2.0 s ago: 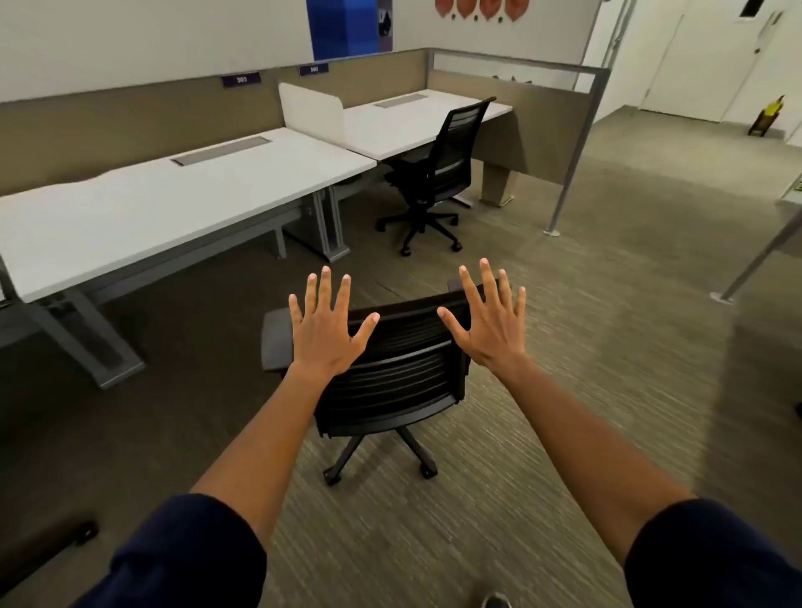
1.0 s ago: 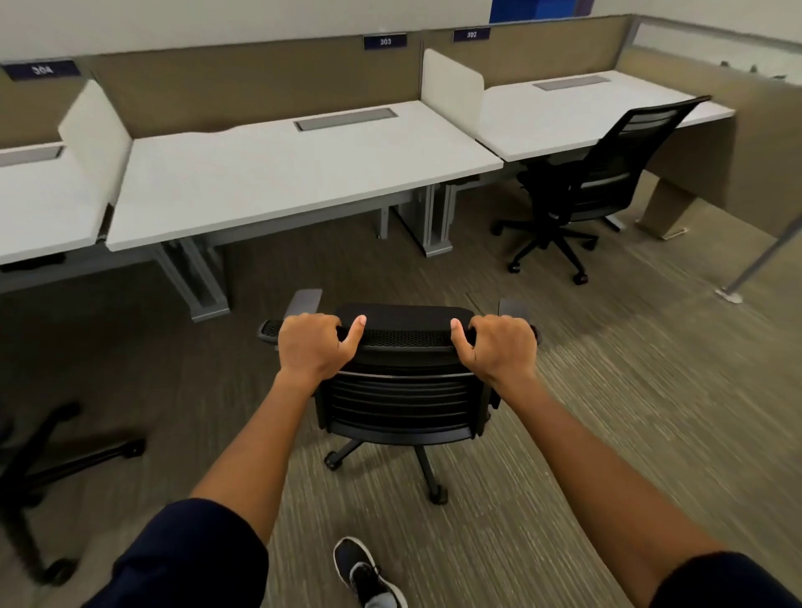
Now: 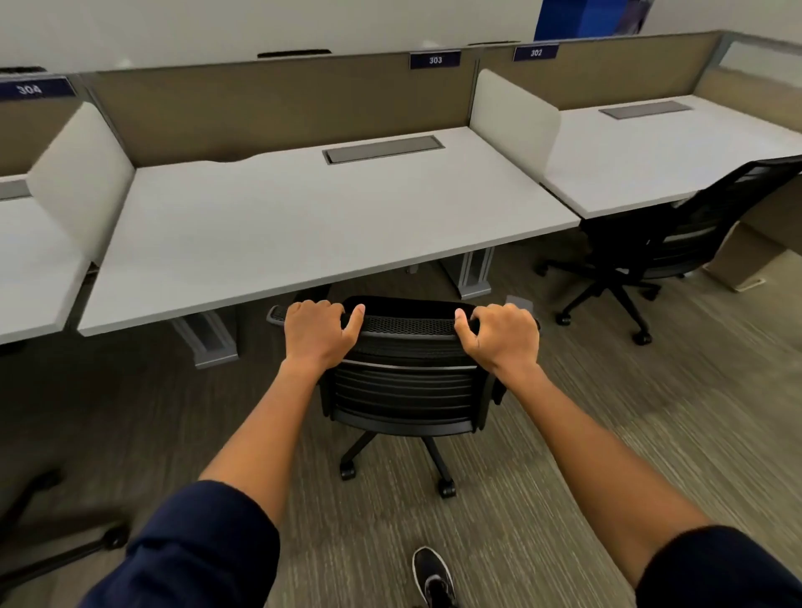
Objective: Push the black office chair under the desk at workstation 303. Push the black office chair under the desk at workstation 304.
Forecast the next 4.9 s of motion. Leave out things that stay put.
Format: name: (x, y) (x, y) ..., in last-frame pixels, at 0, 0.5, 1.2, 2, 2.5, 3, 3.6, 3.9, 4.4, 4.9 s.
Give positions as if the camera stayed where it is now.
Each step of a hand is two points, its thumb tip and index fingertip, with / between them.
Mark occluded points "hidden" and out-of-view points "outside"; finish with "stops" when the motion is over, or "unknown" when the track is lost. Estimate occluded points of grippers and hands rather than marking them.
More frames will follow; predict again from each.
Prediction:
black office chair: (403, 379) (397, 327) (122, 390) stops
black office chair: (25, 552) (25, 552) (25, 552) (25, 552) (25, 552) (25, 552) (25, 552) outside outside outside
left hand: (360, 307)/(334, 337) (354, 253)/(335, 278) (308, 281)/(270, 259) outside unknown
right hand: (461, 310)/(485, 341) (439, 251)/(464, 278) (338, 273)/(343, 240) outside outside unknown

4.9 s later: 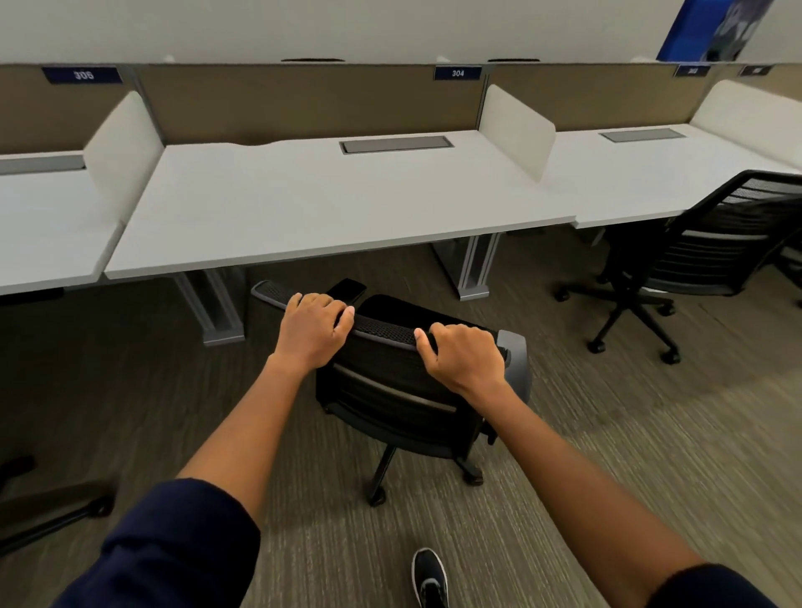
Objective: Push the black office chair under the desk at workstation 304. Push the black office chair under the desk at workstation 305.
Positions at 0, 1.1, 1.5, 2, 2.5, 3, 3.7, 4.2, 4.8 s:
black office chair: (399, 382) (390, 304) (392, 299) (302, 309) stops
left hand: (347, 307)/(342, 316) (364, 218)/(355, 235) (371, 215)/(360, 229) (360, 234)/(330, 217) (202, 325)/(152, 306) outside unknown
right hand: (418, 330)/(441, 350) (424, 217)/(436, 227) (428, 213)/(438, 208) (393, 229)/(402, 198) (238, 299)/(243, 254) outside unknown

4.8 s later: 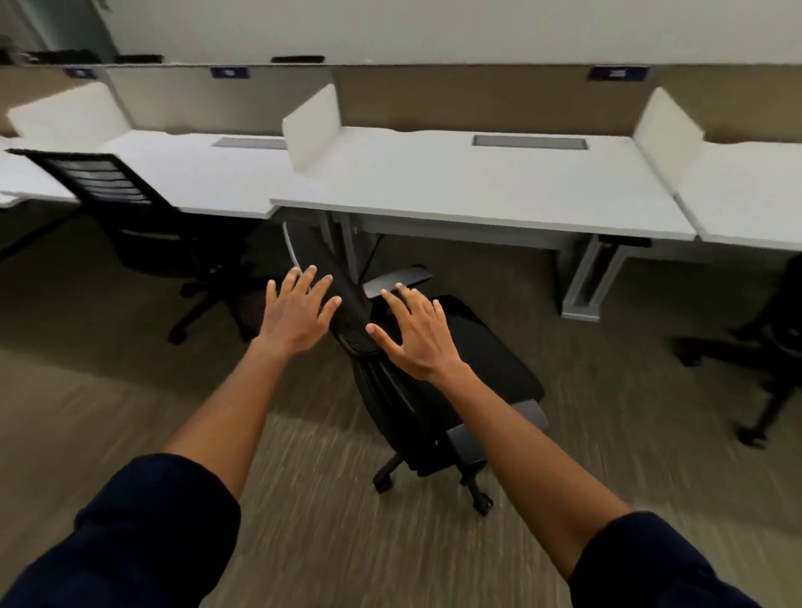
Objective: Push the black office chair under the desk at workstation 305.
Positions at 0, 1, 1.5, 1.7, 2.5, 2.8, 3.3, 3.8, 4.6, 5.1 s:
black office chair: (420, 376) (420, 383) (428, 389) (435, 381) (465, 313) (475, 286) (468, 269) (464, 269) (465, 267) (452, 301)
left hand: (335, 298)/(326, 275) (340, 311)/(346, 294) (365, 300)/(345, 326) (378, 283)/(354, 311) (448, 213)/(427, 236) (468, 189)/(451, 210) (461, 167)/(441, 188) (456, 166)/(434, 187) (457, 163)/(442, 167) (531, 187)/(525, 162)
right hand: (372, 324)/(388, 290) (423, 357)/(443, 343) (464, 324)/(484, 355) (482, 306)/(500, 339) (539, 216)/(546, 234) (546, 185)/(551, 196) (526, 170)/(531, 178) (519, 169)/(530, 184) (520, 166)/(533, 163) (561, 187)/(594, 165)

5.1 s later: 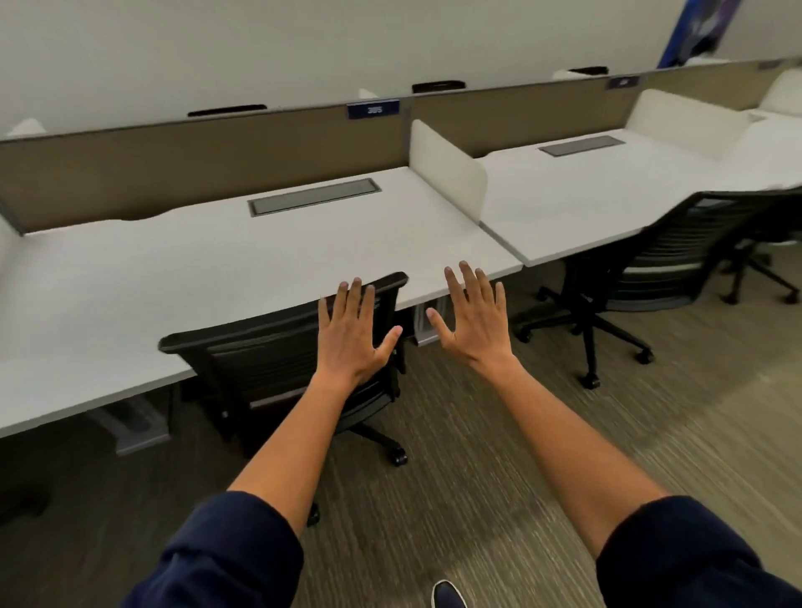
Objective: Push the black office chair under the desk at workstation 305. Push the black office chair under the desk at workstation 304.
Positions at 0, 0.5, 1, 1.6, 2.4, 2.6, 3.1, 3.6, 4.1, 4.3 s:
left hand: (398, 326)/(366, 284) (635, 392)/(600, 331) outside outside outside outside (800, 188)/(763, 173) (766, 183)/(746, 203) (773, 178)/(762, 200) (768, 175)/(759, 196)
right hand: (432, 310)/(453, 267) (662, 389)/(697, 349) outside outside outside outside outside outside (801, 170)/outside (792, 168)/(801, 181)

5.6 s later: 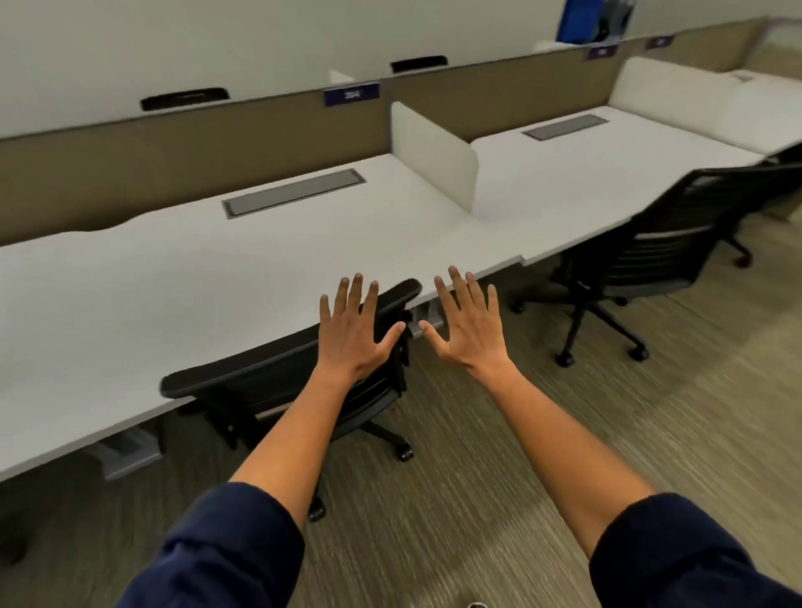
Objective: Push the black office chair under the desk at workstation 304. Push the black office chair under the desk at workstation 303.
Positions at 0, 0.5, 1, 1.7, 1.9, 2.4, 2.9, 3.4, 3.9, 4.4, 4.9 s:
black office chair: (658, 244) (658, 244) (658, 244) (658, 244) (658, 244) (735, 213) (741, 219) (757, 223) (740, 219) (716, 214) (698, 211)
left hand: (401, 322)/(370, 279) (576, 330)/(549, 284) (753, 302)/(718, 258) (785, 207)/(755, 181) (782, 183)/(751, 160) (761, 159)/(714, 174) (771, 169)/(749, 188) (799, 167)/(779, 189) (779, 161)/(762, 183) (757, 154)/(738, 179) (734, 151)/(720, 173)
right hand: (424, 322)/(441, 276) (602, 336)/(631, 300) (788, 306)/outside outside outside (796, 158)/(780, 160) outside outside (800, 151)/(801, 164) (775, 146)/(777, 158) (756, 143)/(759, 155)

